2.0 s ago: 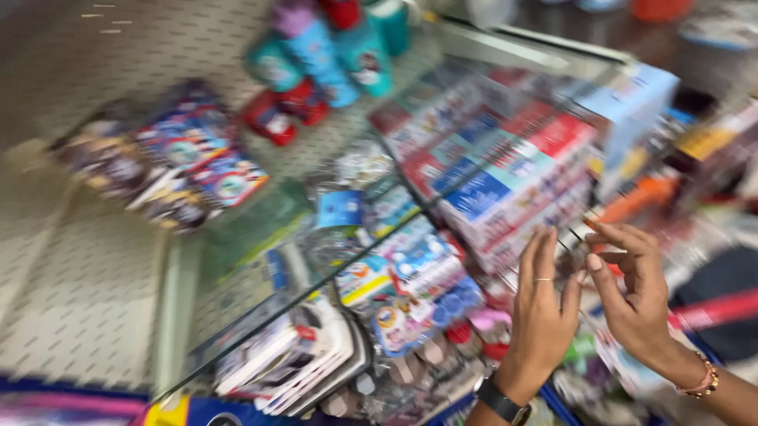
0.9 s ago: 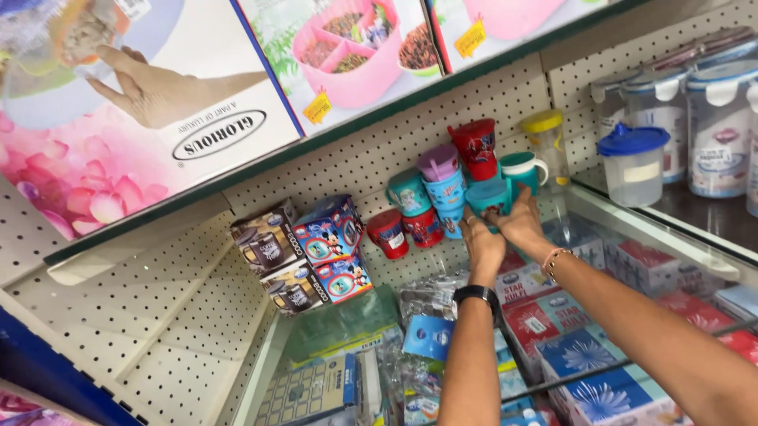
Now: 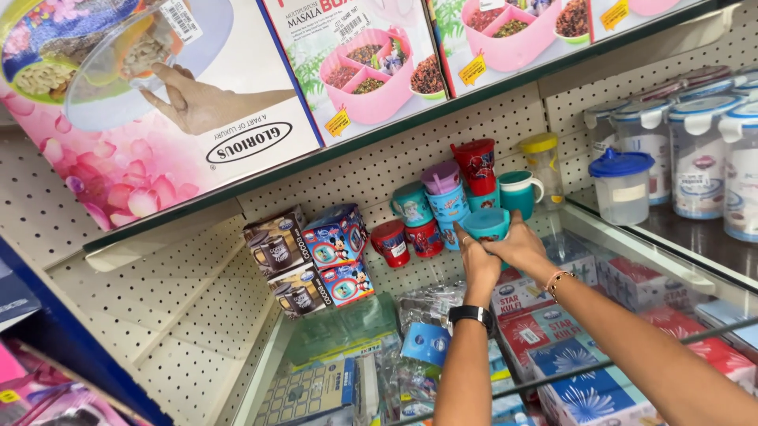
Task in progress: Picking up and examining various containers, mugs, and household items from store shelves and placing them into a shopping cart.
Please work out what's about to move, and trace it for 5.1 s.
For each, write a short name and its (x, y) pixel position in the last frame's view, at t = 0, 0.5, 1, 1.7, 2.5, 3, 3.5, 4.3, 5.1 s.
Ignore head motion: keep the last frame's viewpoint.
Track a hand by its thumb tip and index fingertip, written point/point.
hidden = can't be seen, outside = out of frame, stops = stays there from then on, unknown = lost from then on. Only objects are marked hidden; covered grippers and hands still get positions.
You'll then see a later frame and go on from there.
teal cartoon sipper cup with lid: (487, 228) (500, 264) (502, 311) outside hidden hidden hidden hidden hidden
left hand: (493, 245)/(450, 222) (514, 287)/(472, 255) (504, 337)/(469, 295) outside unknown
right hand: (482, 246)/(512, 213) (492, 282)/(522, 250) (488, 332)/(522, 290) outside unknown

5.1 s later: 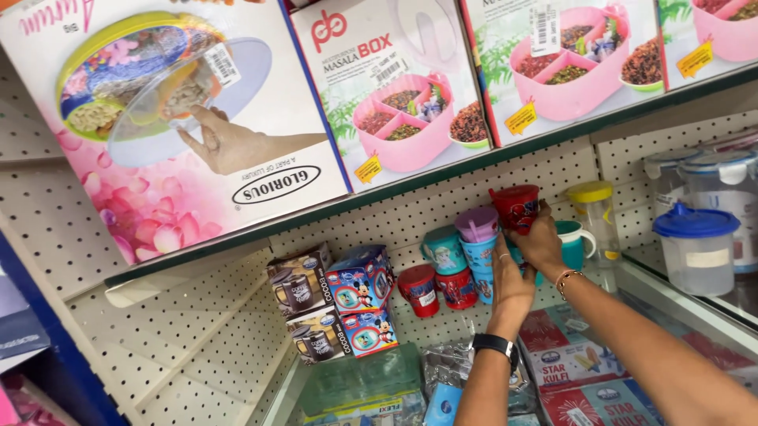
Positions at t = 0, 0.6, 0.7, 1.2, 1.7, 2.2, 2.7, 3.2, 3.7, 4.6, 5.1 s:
red Spider-Man sipper cup: (516, 208) (542, 248) (552, 268) (574, 357) (569, 356) outside hidden hidden hidden hidden hidden
left hand: (535, 265)/(496, 231) (563, 305)/(512, 250) (575, 331)/(517, 267) outside/(529, 350) (591, 419)/(542, 352) outside unknown
right hand: (507, 234)/(543, 202) (533, 278)/(577, 231) (540, 300)/(583, 256) (570, 402)/(611, 327) (568, 405)/(608, 331) outside unknown

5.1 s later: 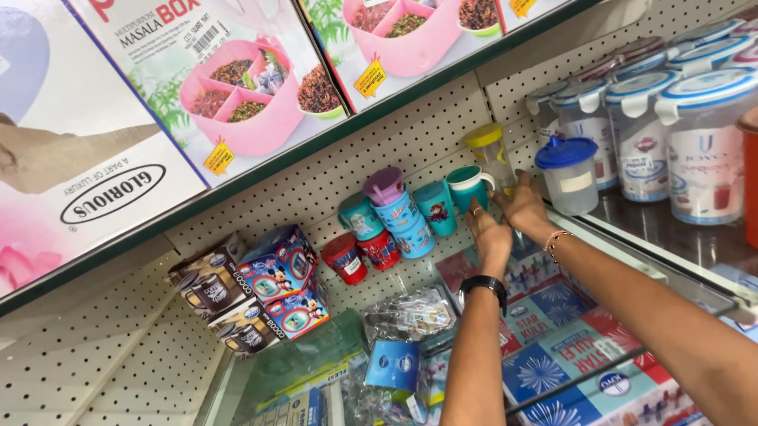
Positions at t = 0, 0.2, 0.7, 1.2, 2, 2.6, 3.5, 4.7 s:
clear tumbler with yellow lid: (491, 159) (489, 150) (489, 145) (496, 152) (491, 211) (497, 237) outside hidden
left hand: (508, 213)/(471, 195) (508, 208)/(468, 189) (503, 201)/(464, 189) (509, 211)/(465, 190) (517, 264)/(459, 228) (522, 288)/(493, 265) outside outside
right hand: (490, 197)/(520, 174) (485, 176)/(517, 155) (482, 167)/(512, 144) (486, 174)/(514, 141) (489, 239)/(519, 194) (497, 279)/(522, 238) outside outside

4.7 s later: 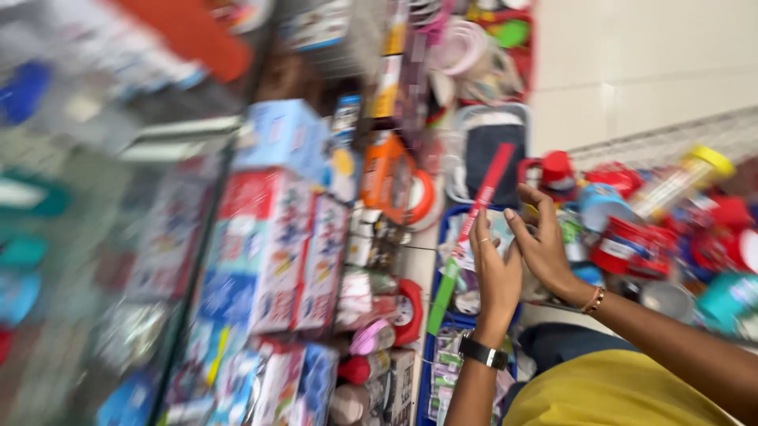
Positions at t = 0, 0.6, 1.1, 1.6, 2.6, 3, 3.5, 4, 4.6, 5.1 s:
translucent sipper cup with blue lid: (53, 101) (53, 101) (59, 111) (56, 113) (58, 171) (76, 264) (60, 280) (382, 262) (733, 192) (720, 179)
left hand: (517, 239)/(482, 207) (194, 279)/(78, 289) (95, 181)/outside (92, 169)/outside (114, 194)/(6, 215) (148, 289)/(5, 311) (152, 293)/(32, 311) (413, 302)/(365, 272) (690, 247)/(672, 192) (591, 238)/(557, 189)
right hand: (509, 214)/(522, 188) (134, 261)/(115, 198) (48, 178)/(31, 93) (46, 160)/(33, 67) (58, 218)/(57, 136) (87, 311)/(77, 229) (87, 325)/(77, 241) (393, 312)/(400, 229) (703, 206)/(717, 198) (583, 199)/(624, 164)

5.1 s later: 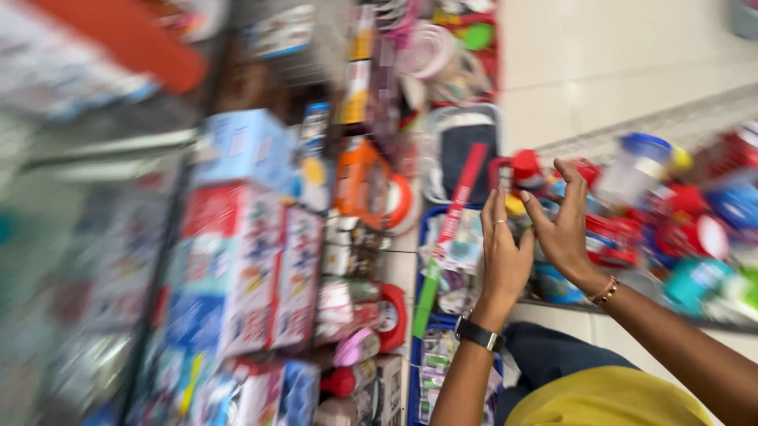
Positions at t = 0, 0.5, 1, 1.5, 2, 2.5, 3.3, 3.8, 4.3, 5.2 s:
teal mug with white handles: outside outside outside outside outside outside outside outside (120, 417) (730, 241)
left hand: (533, 229)/(500, 186) (205, 285)/(92, 286) (19, 290)/outside (33, 288)/outside (44, 280)/outside (71, 325)/outside (97, 414)/outside outside (215, 420)/(61, 410) (717, 291)/(652, 208)
right hand: (524, 195)/(557, 162) (162, 271)/(139, 211) outside outside outside (20, 343)/(35, 303) outside/(100, 375) outside/(113, 375) (184, 409)/(191, 374) (734, 269)/(738, 258)

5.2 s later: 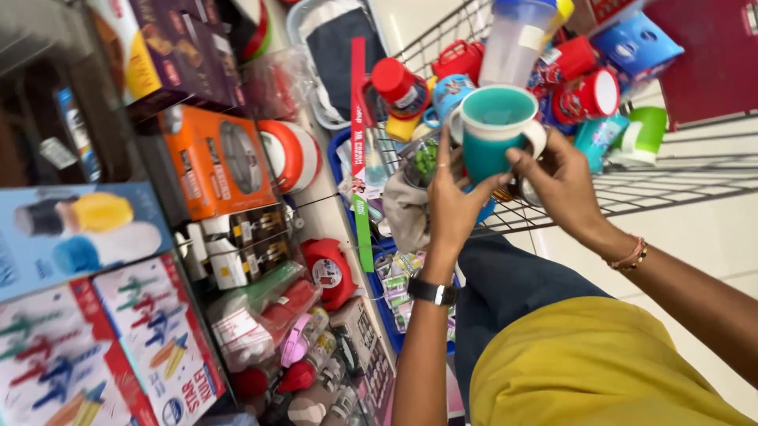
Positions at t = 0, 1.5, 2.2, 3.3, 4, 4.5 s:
right hand: (512, 155)/(515, 143) outside outside outside outside outside

